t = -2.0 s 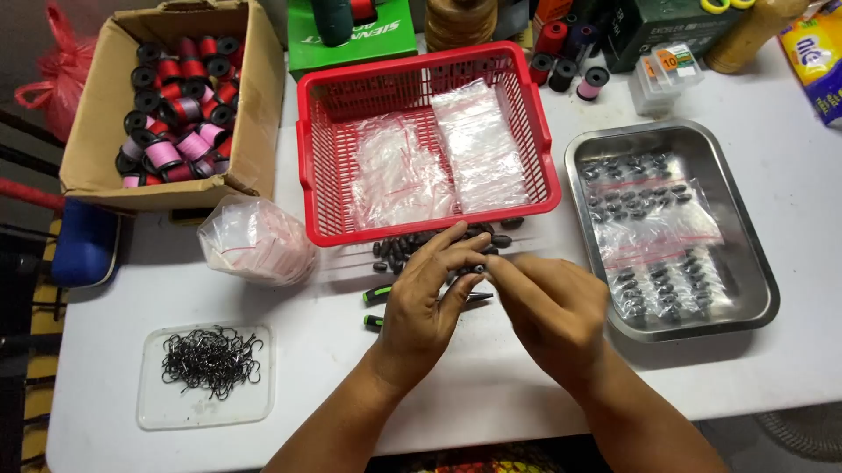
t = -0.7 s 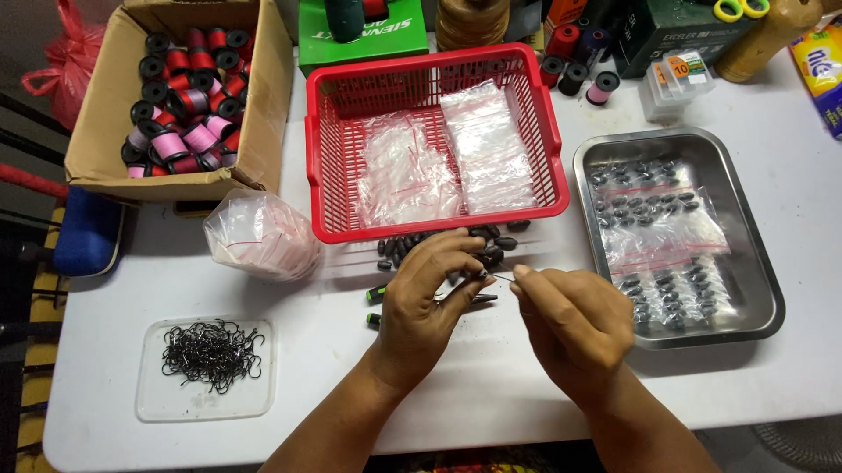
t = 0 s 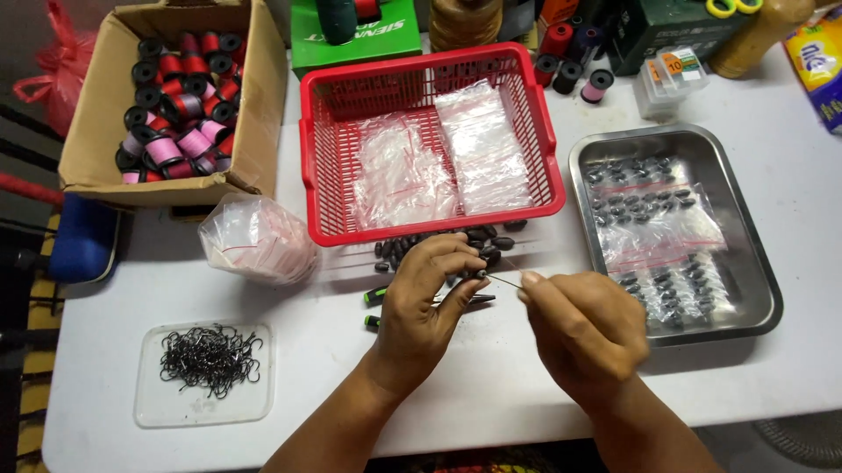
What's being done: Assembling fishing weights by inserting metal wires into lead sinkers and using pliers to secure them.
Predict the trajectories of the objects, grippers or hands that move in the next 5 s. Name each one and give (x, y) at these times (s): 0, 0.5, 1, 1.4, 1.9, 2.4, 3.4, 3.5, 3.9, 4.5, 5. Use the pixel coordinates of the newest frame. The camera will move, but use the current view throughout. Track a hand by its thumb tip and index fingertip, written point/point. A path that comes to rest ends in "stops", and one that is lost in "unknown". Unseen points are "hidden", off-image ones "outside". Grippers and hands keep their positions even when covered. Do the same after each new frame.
green and black long-nose pliers: (418, 305) (418, 305) (418, 305) (418, 305) (418, 305) (418, 305) (418, 305) (418, 305) (418, 305) (418, 305) (438, 326)
oval lead sinker: (476, 273) (464, 254) (439, 237) (443, 240) (444, 242) (456, 251) (463, 257) (462, 256) (469, 251) (475, 257) (542, 235)
thin metal wire: (505, 281) (548, 254) (541, 238) (540, 237) (546, 233) (572, 236) hidden hidden hidden hidden hidden
left hand: (482, 280)/(480, 264) (464, 259)/(471, 244) (430, 237)/(443, 230) (434, 243)/(445, 231) (437, 242)/(451, 227) (467, 261)/(452, 238) (465, 259)/(458, 246) (466, 259)/(459, 246) (465, 258)/(458, 238) (471, 264)/(465, 249) (433, 315)/(429, 304)
right hand: (529, 289)/(526, 278) (569, 257)/(560, 256) (572, 241)/(567, 237) (565, 241)/(560, 239) (572, 238)/(567, 234) (601, 208)/(593, 203) (529, 206)/(535, 196) (547, 205)/(550, 184) (484, 265)/(479, 245) (483, 260)/(475, 250) (541, 239)/(543, 223)

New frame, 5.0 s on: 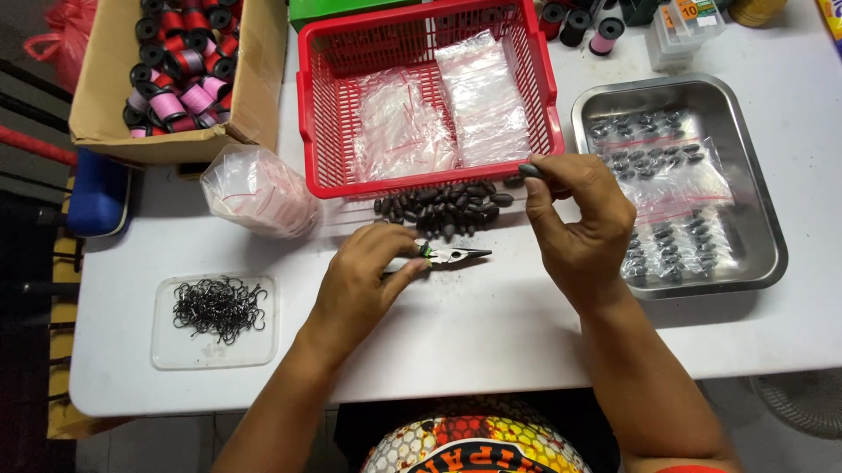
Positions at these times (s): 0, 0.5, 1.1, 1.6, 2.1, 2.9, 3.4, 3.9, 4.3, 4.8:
green and black long-nose pliers: (424, 259) (404, 264) (457, 242) (464, 248) (470, 274) (480, 276) (497, 286) (484, 286) (483, 267) (455, 278)
oval lead sinker: (530, 171) (563, 170) (510, 217) (504, 246) (510, 334) (499, 340) (532, 321) (511, 328) (513, 335) (525, 179)
left hand: (426, 260)/(422, 249) (397, 282)/(394, 274) (447, 245)/(469, 245) (456, 264)/(474, 277) (464, 279)/(476, 307) (475, 286)/(475, 310) (475, 297)/(471, 320) (479, 282)/(473, 284) (491, 252)/(493, 258) (497, 231)/(484, 264)
right hand: (530, 175)/(531, 158) (564, 176)/(565, 162) (513, 222)/(501, 211) (506, 254)/(499, 241) (512, 343)/(494, 334) (504, 336)/(495, 352) (534, 315)/(526, 331) (513, 327)/(504, 341) (521, 342)/(496, 335) (537, 179)/(516, 175)

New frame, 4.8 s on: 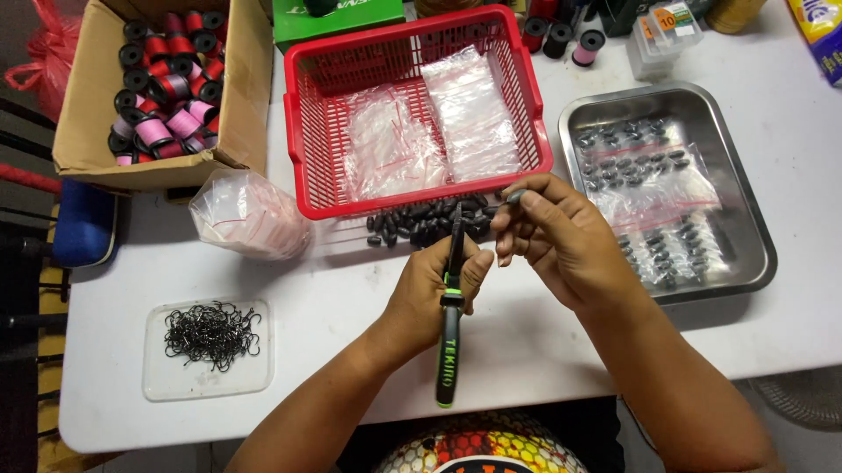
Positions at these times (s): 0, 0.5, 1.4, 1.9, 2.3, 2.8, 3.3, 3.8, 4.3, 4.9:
green and black long-nose pliers: (451, 298) (422, 278) (433, 282) (433, 283) (436, 285) (434, 284) (437, 287) (443, 291) stops
oval lead sinker: (516, 196) (482, 202) (487, 208) (485, 212) (483, 212) (481, 213) (483, 214) (476, 229) (482, 225) hidden
left hand: (490, 250)/(479, 283) (460, 230)/(460, 266) (481, 223)/(473, 259) (472, 233)/(464, 268) (474, 240)/(467, 273) (471, 237)/(464, 273) (473, 240)/(464, 274) (477, 249)/(468, 280) (475, 255)/(469, 285) (474, 263)/(466, 288)
right hand: (527, 196)/(507, 192) (489, 206)/(474, 192) (495, 211)/(477, 202) (490, 213)/(480, 204) (488, 218)/(477, 202) (485, 217)/(478, 194) (483, 220)/(478, 200) (477, 234)/(465, 224) (478, 226)/(469, 216) (473, 236)/(465, 226)

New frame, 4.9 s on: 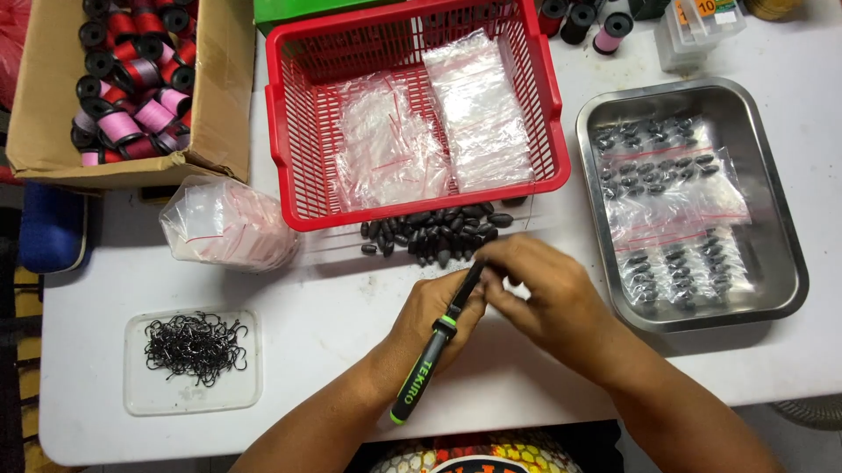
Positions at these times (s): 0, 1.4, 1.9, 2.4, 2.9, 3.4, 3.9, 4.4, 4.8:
oval lead sinker: hidden (510, 226) (506, 227) (487, 249) (480, 258) (483, 250) (487, 241) (493, 228) (502, 224)
right hand: (477, 266)/(469, 255) (518, 223)/(506, 214) (512, 225)/(499, 210) (485, 261)/(480, 238) (480, 260)/(466, 244) (468, 270)/(458, 259) (486, 249)/(479, 233) (487, 242)/(479, 226) (475, 281)/(470, 265)

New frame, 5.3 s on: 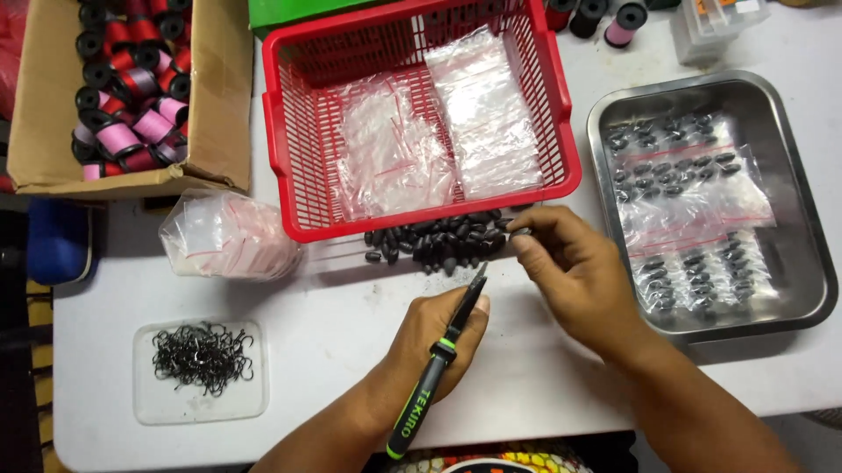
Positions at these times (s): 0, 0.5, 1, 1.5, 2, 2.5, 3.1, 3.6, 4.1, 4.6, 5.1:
green and black long-nose pliers: (445, 349) (440, 350) (442, 350) (442, 353) (430, 340) (420, 330) (437, 339) (441, 346) (438, 354) (444, 355) (438, 350)
oval lead sinker: (520, 234) (513, 236) (511, 239) (509, 241) (507, 244) (474, 274) (491, 264) (481, 278) (489, 268) (498, 258) (506, 249)
left hand: (488, 301)/(458, 335) (482, 301)/(453, 334) (480, 309)/(465, 332) (484, 306)/(454, 337) (465, 274)/(473, 306) (485, 279)/(478, 298) (491, 289)/(485, 314) (485, 291)/(485, 332) (487, 307)/(486, 344) (490, 304)/(486, 342) (484, 301)/(481, 338)
right hand: (516, 243)/(510, 229) (519, 231)/(504, 240) (476, 297)/(471, 283) (499, 265)/(496, 248) (515, 228)/(498, 235) (481, 256)/(476, 279) (497, 255)/(485, 258) (480, 280)/(467, 270) (503, 277)/(487, 260) (505, 275)/(492, 259) (515, 248)/(498, 246)

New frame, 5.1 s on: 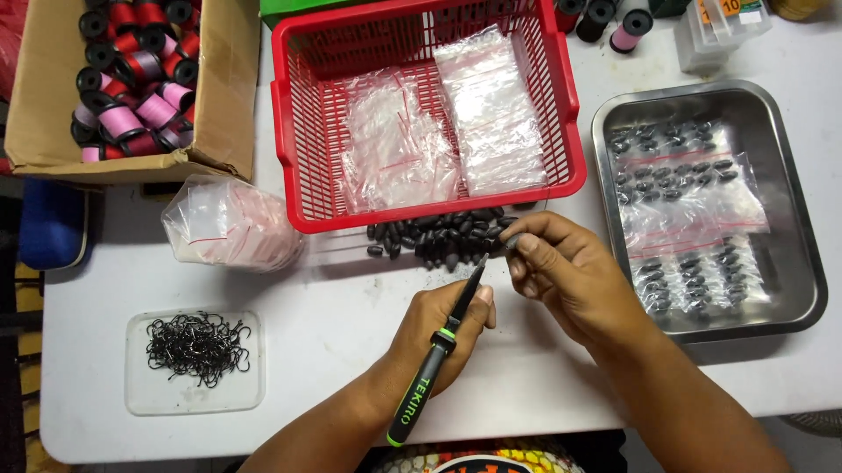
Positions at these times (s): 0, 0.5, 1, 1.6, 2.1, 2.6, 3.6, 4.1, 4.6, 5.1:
green and black long-nose pliers: (443, 340) (441, 339) (443, 341) (452, 345) (424, 324) (426, 324) (436, 332) (449, 340) stops
oval lead sinker: (513, 242) (504, 248) hidden hidden (494, 255) (482, 268) (492, 262) (498, 255) (504, 248) (511, 240)
left hand: (491, 292)/(485, 329) (487, 291)/(482, 328) (490, 295)/(486, 326) (497, 298)/(491, 334) (463, 266)/(480, 295) (494, 274)/(481, 299) (489, 271)/(492, 312) (484, 301)/(481, 329) (488, 306)/(480, 328) (488, 295)/(492, 327)
right hand: (522, 242)/(505, 239) (512, 242)/(496, 248) (488, 282)/(481, 267) (512, 251)/(507, 238) (502, 249)/(483, 250) (489, 261)/(473, 263) (500, 259)/(486, 246) (487, 281)/(471, 273) (494, 295)/(487, 276) (506, 246)/(503, 234)

